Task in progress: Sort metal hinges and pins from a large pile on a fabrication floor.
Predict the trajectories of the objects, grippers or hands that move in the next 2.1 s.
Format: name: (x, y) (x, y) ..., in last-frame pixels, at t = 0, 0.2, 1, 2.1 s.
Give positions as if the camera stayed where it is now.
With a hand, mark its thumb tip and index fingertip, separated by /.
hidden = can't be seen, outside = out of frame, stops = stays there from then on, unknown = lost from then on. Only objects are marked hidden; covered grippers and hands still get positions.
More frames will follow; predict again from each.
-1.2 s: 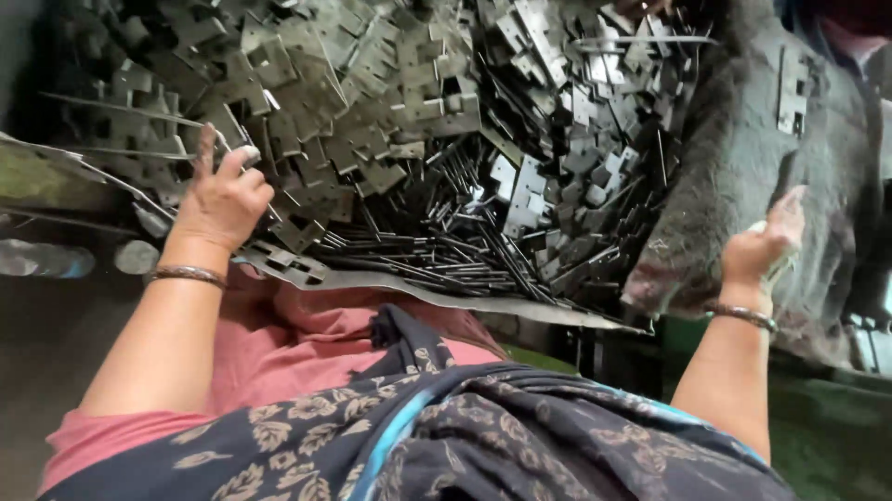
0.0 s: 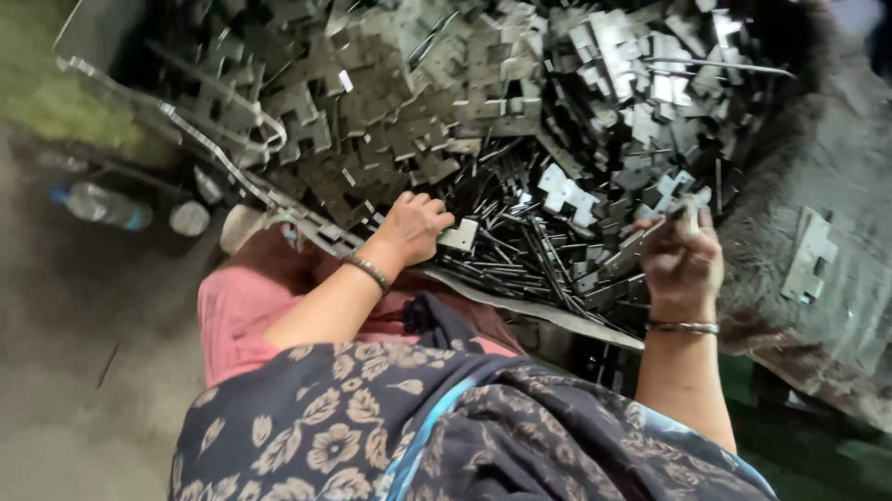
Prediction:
olive-grey metal hinge leaf: (457, 235) (449, 174) (527, 185) (827, 250)
silver metal hinge leaf: (687, 218) (591, 214) (532, 212) (827, 256)
left hand: (435, 230)/(445, 227) (452, 186)/(459, 185) (518, 247)/(493, 184) (429, 201)/(438, 194)
right hand: (677, 213)/(677, 203) (621, 197)/(613, 189) (540, 235)/(534, 185) (699, 205)/(730, 169)

